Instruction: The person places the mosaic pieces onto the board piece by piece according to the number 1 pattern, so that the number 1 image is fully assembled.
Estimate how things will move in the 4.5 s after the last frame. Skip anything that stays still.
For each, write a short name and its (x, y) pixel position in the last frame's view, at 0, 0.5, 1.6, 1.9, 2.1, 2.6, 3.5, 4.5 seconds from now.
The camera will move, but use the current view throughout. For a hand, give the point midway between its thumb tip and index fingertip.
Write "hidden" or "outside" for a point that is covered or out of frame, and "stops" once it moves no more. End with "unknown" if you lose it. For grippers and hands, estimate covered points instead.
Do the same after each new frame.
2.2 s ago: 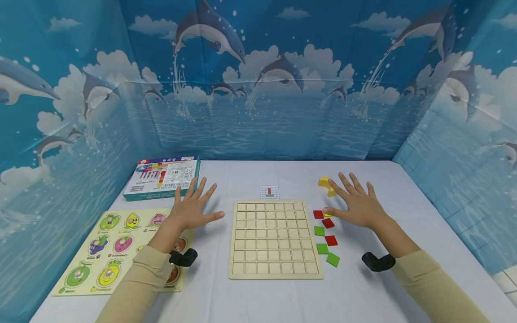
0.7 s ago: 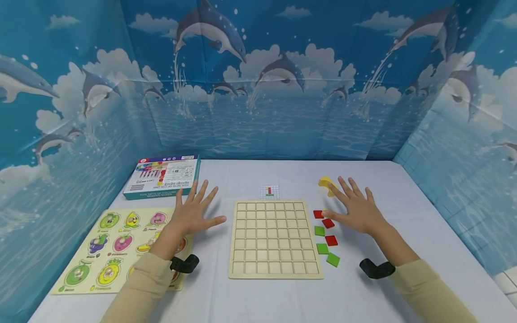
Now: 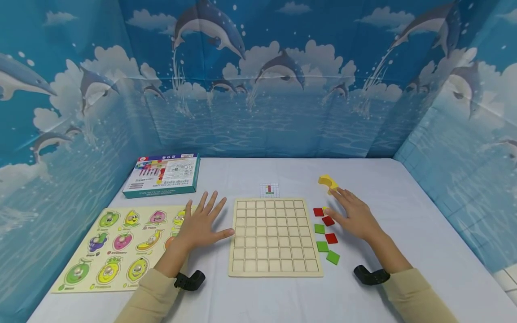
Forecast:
yellow triangular mosaic tile: (326, 212) (326, 212) (325, 210) (322, 208) (318, 208) (306, 208) (282, 209) (263, 212)
left hand: (237, 214) (248, 235) (251, 241) unknown
right hand: (336, 201) (336, 209) (335, 207) (330, 206) (326, 207) (314, 206) (289, 207) (270, 209)

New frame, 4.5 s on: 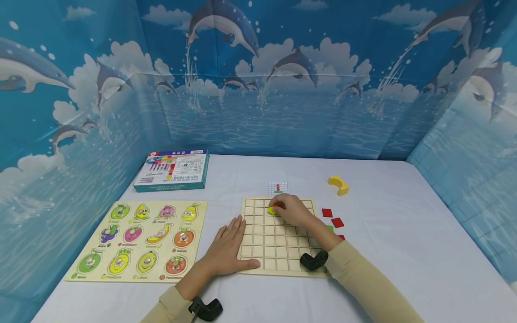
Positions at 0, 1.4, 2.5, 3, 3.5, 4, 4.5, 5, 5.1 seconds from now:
red square mosaic tile: (327, 213) (327, 213) (327, 213) (327, 213) (327, 212) (327, 213) (324, 211) (306, 209) (302, 209)
right hand: (278, 209) (274, 210) (317, 204) (333, 208) (334, 211) (336, 211) (332, 208) (314, 206) (310, 206)

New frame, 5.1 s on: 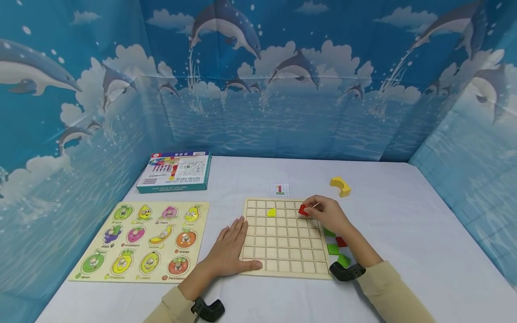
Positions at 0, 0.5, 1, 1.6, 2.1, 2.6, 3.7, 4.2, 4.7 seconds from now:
red square mosaic tile: (304, 210) (289, 208) (281, 209) stops
right hand: (312, 207) (297, 206) (289, 207) (287, 209) (288, 210) (288, 211) (308, 211) (327, 210) (341, 213)

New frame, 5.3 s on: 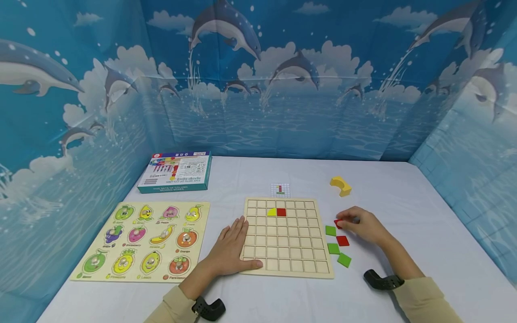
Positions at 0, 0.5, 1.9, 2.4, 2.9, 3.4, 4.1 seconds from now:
red square mosaic tile: (340, 223) (341, 223) (333, 221) (319, 219) (306, 217) (291, 217) (281, 221)
right hand: (345, 220) (346, 223) (338, 216) (325, 214) (311, 212) (297, 213) (288, 217)

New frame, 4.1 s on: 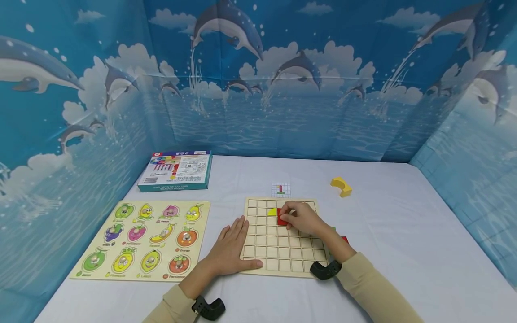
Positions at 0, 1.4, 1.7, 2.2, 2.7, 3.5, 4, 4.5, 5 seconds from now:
right hand: (288, 217) (291, 219) (294, 220) (303, 222) (318, 221) (341, 221) (347, 231) (349, 239) (349, 239)

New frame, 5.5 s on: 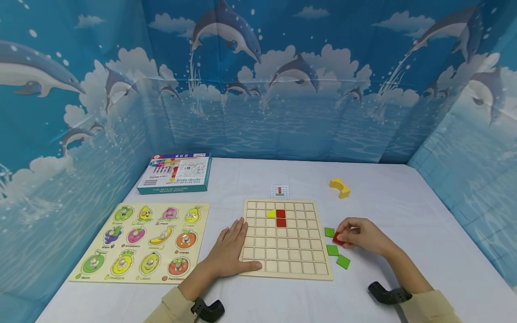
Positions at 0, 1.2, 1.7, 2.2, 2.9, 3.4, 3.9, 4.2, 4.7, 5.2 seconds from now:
red square mosaic tile: (339, 239) (309, 234) (296, 234) (286, 231) stops
right hand: (344, 235) (315, 231) (301, 231) (291, 229) (287, 230) (287, 230) (288, 230) (289, 230) (298, 228) (313, 227)

